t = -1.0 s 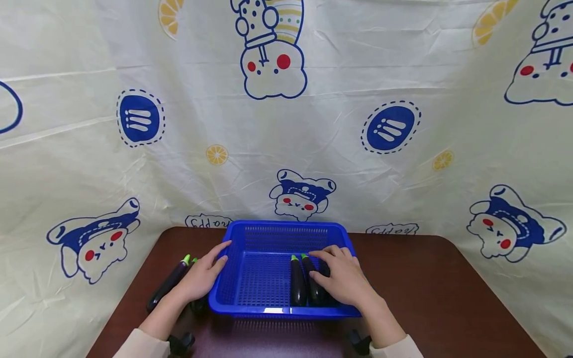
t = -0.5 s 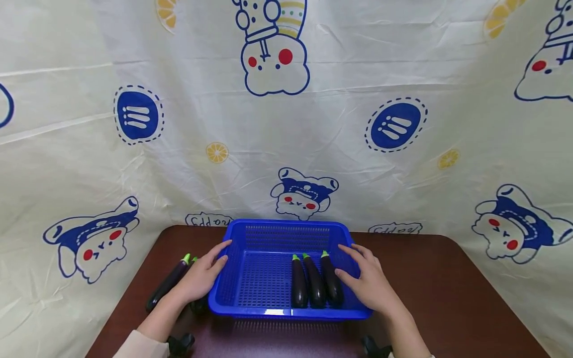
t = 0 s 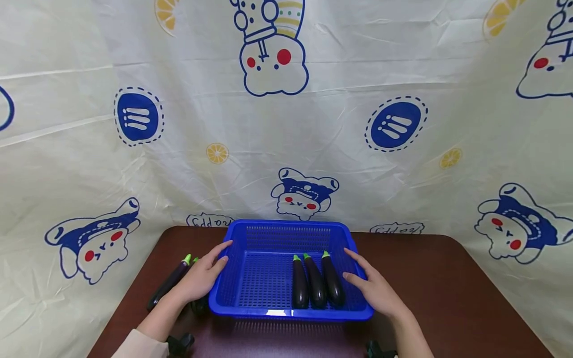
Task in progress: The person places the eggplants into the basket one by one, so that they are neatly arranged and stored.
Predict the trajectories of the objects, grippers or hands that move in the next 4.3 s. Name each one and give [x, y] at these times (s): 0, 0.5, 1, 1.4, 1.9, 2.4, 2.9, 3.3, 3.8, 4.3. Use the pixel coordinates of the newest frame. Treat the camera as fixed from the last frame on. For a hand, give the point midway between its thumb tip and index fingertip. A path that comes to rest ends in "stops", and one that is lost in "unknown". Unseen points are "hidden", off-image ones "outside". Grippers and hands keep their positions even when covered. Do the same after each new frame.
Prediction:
left hand: [241, 248] [242, 246] [241, 246] [241, 246] [228, 244] [216, 247] [198, 259] [193, 266] [190, 267] [194, 262]

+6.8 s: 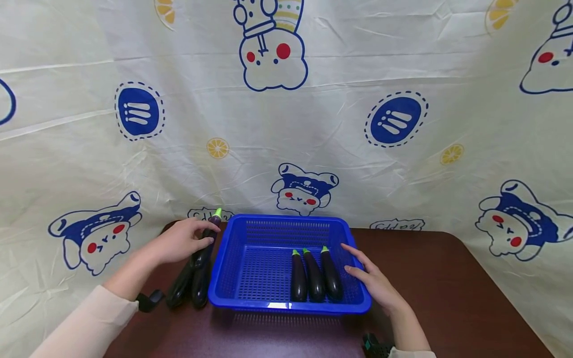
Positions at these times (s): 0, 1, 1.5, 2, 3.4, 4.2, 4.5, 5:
dark purple eggplant: [206, 241] [227, 242] [236, 246] [240, 252] [243, 272] stops
left hand: [228, 235] [249, 235] [258, 240] [262, 246] [264, 266] [264, 266] [264, 266] [265, 261]

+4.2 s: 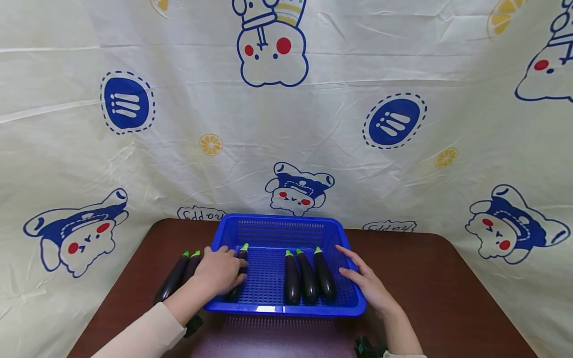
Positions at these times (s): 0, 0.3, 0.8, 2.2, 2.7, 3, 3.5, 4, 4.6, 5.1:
left hand: [257, 268] [258, 267] [259, 263] [246, 247] [229, 243] [218, 245] [203, 252] [197, 264] stops

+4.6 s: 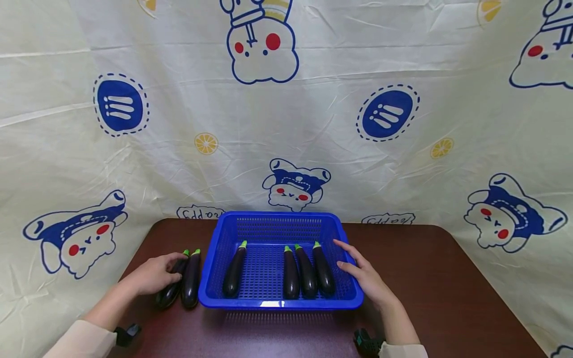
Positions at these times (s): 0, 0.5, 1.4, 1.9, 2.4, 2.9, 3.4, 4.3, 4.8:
dark purple eggplant: [173, 280] [171, 280] [169, 274] [170, 268] [174, 262] [179, 257] [192, 254] [217, 253] [232, 254]
left hand: [197, 266] [196, 263] [194, 260] [196, 256] [200, 251] [206, 245] [217, 241] [242, 241] [256, 244]

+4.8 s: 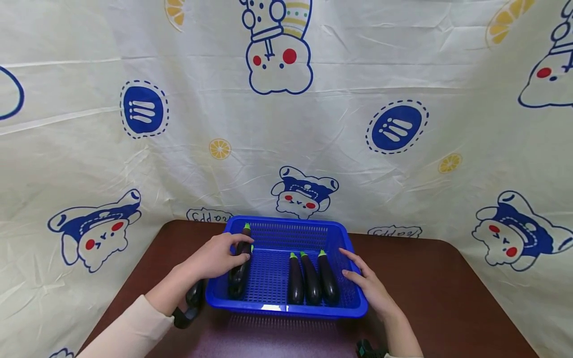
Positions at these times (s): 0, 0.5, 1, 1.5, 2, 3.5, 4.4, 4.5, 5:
dark purple eggplant: [241, 256] [250, 263] [256, 271] [255, 275] stops
left hand: [264, 248] [271, 255] [275, 265] [275, 271] [275, 274] [274, 268] [262, 253] [258, 250] [237, 246]

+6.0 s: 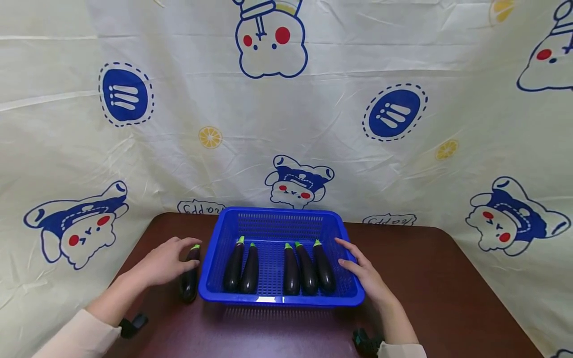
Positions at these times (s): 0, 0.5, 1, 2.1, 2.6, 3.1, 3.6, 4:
dark purple eggplant: [190, 274] [190, 274] [190, 274] [189, 268] [188, 264] [188, 259] [189, 253] [191, 250]
left hand: [213, 252] [213, 263] [213, 266] [211, 263] [211, 257] [211, 251] [211, 245] [213, 241]

